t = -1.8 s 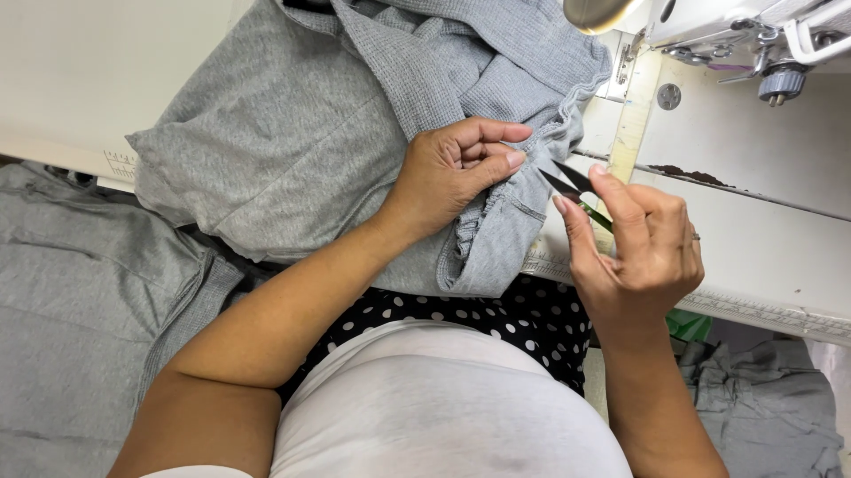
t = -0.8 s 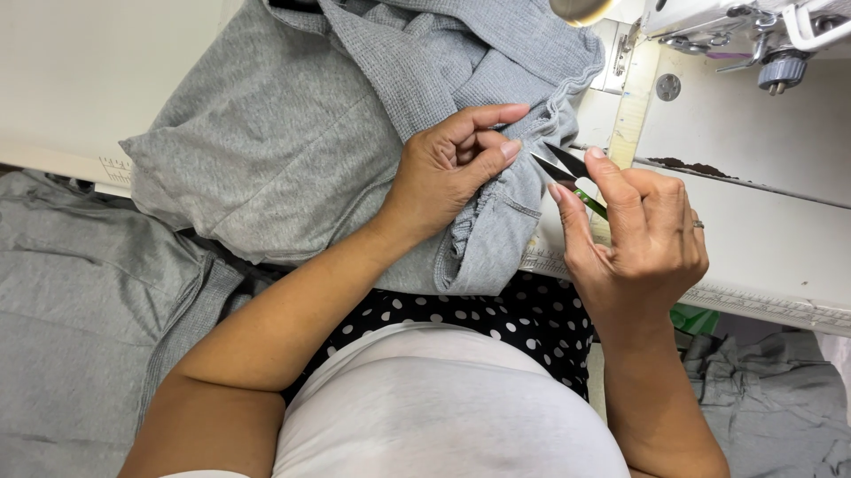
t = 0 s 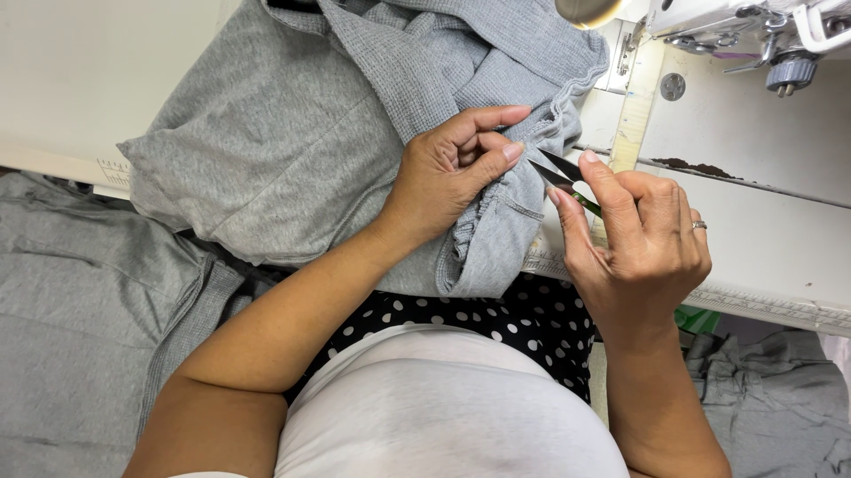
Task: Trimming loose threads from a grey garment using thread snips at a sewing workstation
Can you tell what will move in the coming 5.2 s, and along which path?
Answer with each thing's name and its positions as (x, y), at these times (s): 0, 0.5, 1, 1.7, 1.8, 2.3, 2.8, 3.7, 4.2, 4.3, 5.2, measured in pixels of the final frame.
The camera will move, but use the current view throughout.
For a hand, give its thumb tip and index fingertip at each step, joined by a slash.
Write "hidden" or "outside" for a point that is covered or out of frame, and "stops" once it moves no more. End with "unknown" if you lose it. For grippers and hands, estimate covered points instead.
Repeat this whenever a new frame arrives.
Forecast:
green thread snips: (580, 190) (579, 191) (585, 197) (580, 194) (579, 195) (581, 197) (580, 200) (581, 201) (581, 202) (581, 202) (532, 215)
left hand: (520, 151)/(527, 114) (522, 152)/(529, 119) (521, 153)/(527, 121) (523, 152)/(530, 126) (522, 152)/(529, 128) (522, 154)/(529, 130) (520, 153)/(526, 132) (525, 158)/(529, 137) (523, 157)/(528, 135) (524, 156)/(529, 137) (566, 144)/(539, 106)
right hand: (562, 178)/(589, 160) (561, 177)/(585, 160) (551, 184)/(585, 159) (559, 180)/(584, 161) (559, 183)/(583, 162) (563, 181)/(584, 162) (546, 189)/(575, 160) (567, 185)/(589, 166) (564, 185)/(588, 167) (563, 188)/(589, 167) (513, 210)/(534, 175)

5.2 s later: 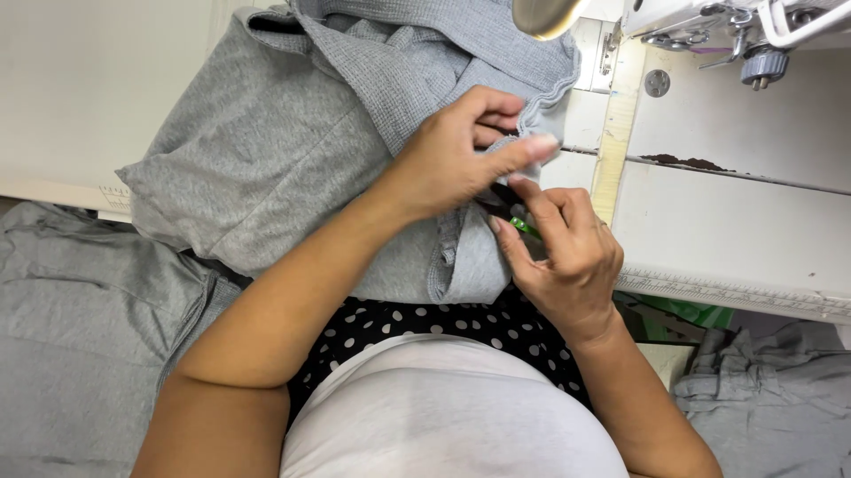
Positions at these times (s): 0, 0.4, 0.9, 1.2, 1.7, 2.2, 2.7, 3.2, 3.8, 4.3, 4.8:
green thread snips: (520, 218) (559, 205) (544, 214) (546, 208) (536, 205) (595, 140) stops
left hand: (545, 147)/(522, 110) (538, 116)/(542, 116) (538, 105)/(550, 85) (513, 95)/(529, 91) (522, 95)/(531, 84) (532, 99)/(538, 98) stops
right hand: (501, 213)/(519, 178) (529, 208)/(548, 166) (510, 205)/(539, 148) (511, 201)/(536, 146) (508, 208)/(515, 146) (573, 121)/(610, 105) stops

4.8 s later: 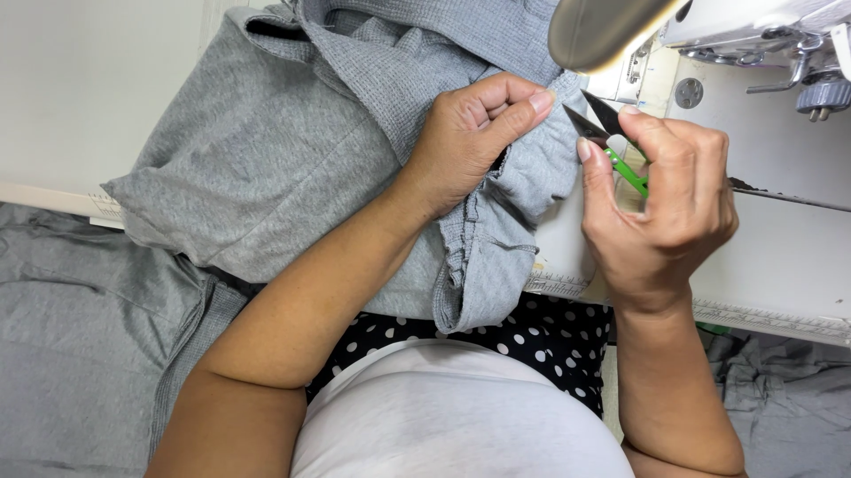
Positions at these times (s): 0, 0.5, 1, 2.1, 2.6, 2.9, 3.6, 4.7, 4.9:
green thread snips: (618, 150) (623, 149) (625, 156) (612, 145) (628, 142) (627, 144) (630, 173) stops
left hand: (547, 103)/(555, 109) (548, 105)/(556, 111) (551, 110)/(557, 115) (547, 104)/(553, 118) (554, 113)/(560, 110) (552, 109)/(562, 111) (559, 114)/(557, 130) stops
right hand: (594, 129)/(630, 116) (590, 138)/(631, 116) (607, 132)/(635, 126) (575, 152)/(607, 117) (593, 125)/(634, 107) (596, 128)/(629, 114) (608, 146)/(646, 147) (612, 150)/(639, 147) (612, 150)/(637, 147)

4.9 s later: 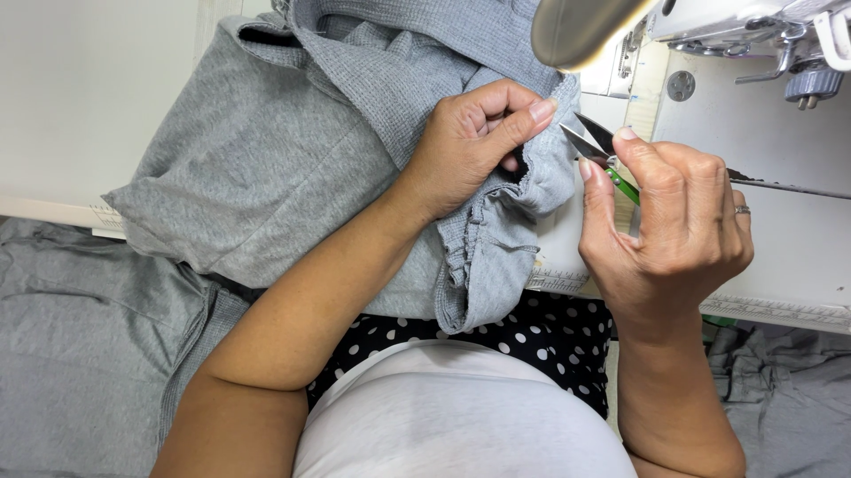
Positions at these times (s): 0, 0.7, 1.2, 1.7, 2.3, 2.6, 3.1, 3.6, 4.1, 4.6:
green thread snips: (616, 169) (607, 161) (629, 161) (621, 151) (603, 146) (624, 133) (618, 152) (607, 203) (612, 196) (634, 196)
grey garment with ribbed waistband: (343, 159) (342, 160) (342, 156) (358, 159) (346, 154) (346, 153) (371, 142) outside outside (415, 75)
left hand: (550, 114)/(548, 128) (544, 112)/(546, 127) (544, 116)/(548, 127) (566, 154)/(566, 157) (562, 135)/(546, 142) (564, 136)/(546, 144) (566, 126)/(565, 112) outside (517, 44)/(514, 49) (585, 168)/(582, 173)
right hand: (600, 145)/(624, 141) (584, 141)/(616, 133) (598, 148)/(645, 123) (587, 136)/(585, 135) (575, 135)/(582, 133) (585, 130)/(585, 138) (598, 131)/(597, 120) (574, 190)/(575, 176) (584, 183)/(567, 169) (600, 177)/(601, 184)

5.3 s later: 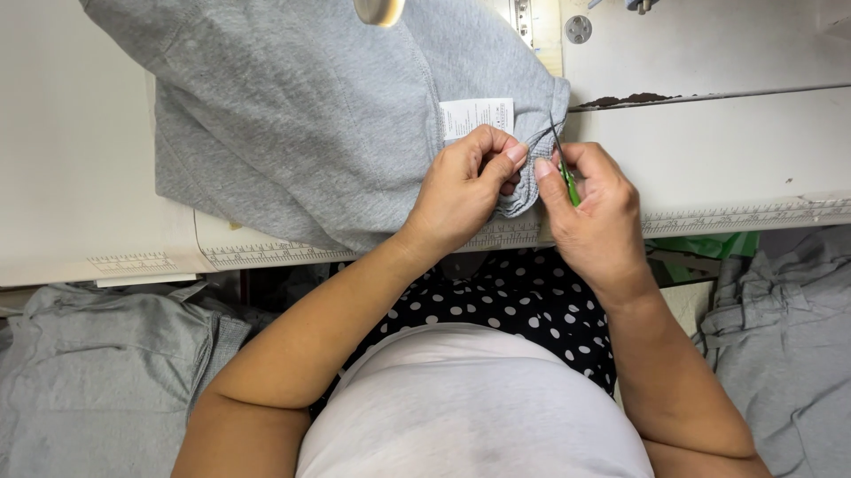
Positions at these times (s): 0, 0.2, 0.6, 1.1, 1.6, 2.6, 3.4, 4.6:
green thread snips: (566, 175) (583, 187) (561, 181) (556, 177) (613, 187) (586, 144) (565, 226) (552, 183)
grey garment with ribbed waistband: (339, 113) (342, 116) (345, 120) (346, 122) (345, 120) (352, 95) (349, 107) (349, 108)
right hand: (542, 157)/(546, 162) (549, 178)/(586, 156) (563, 175)/(572, 171) (565, 175)/(567, 170) (578, 181)/(611, 156) (567, 129)/(553, 137) (570, 188)/(532, 207) (563, 179)/(539, 198)

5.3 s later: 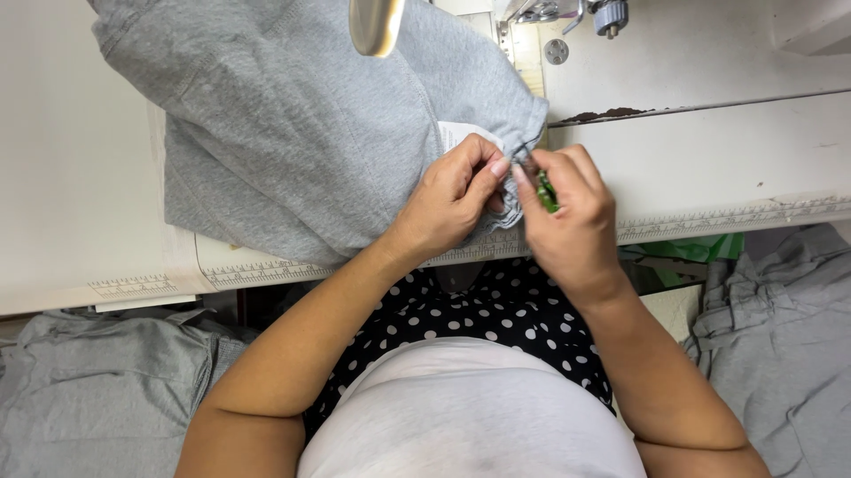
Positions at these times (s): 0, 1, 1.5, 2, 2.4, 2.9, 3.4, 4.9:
green thread snips: (544, 187) (534, 227) (535, 223) (563, 186) (550, 176) (551, 173) (543, 217) (536, 178)
left hand: (506, 164)/(501, 177) (495, 165)/(495, 176) (495, 165)/(497, 178) (498, 169)/(497, 181) (492, 170)/(481, 174) (511, 167)/(502, 177) stops
right hand: (519, 168)/(524, 156) (542, 188)/(512, 223) (541, 185)/(514, 217) (532, 176)/(541, 158) (521, 159)/(528, 162) (534, 151)/(534, 156) (550, 188)/(516, 212) (535, 175)/(522, 211)

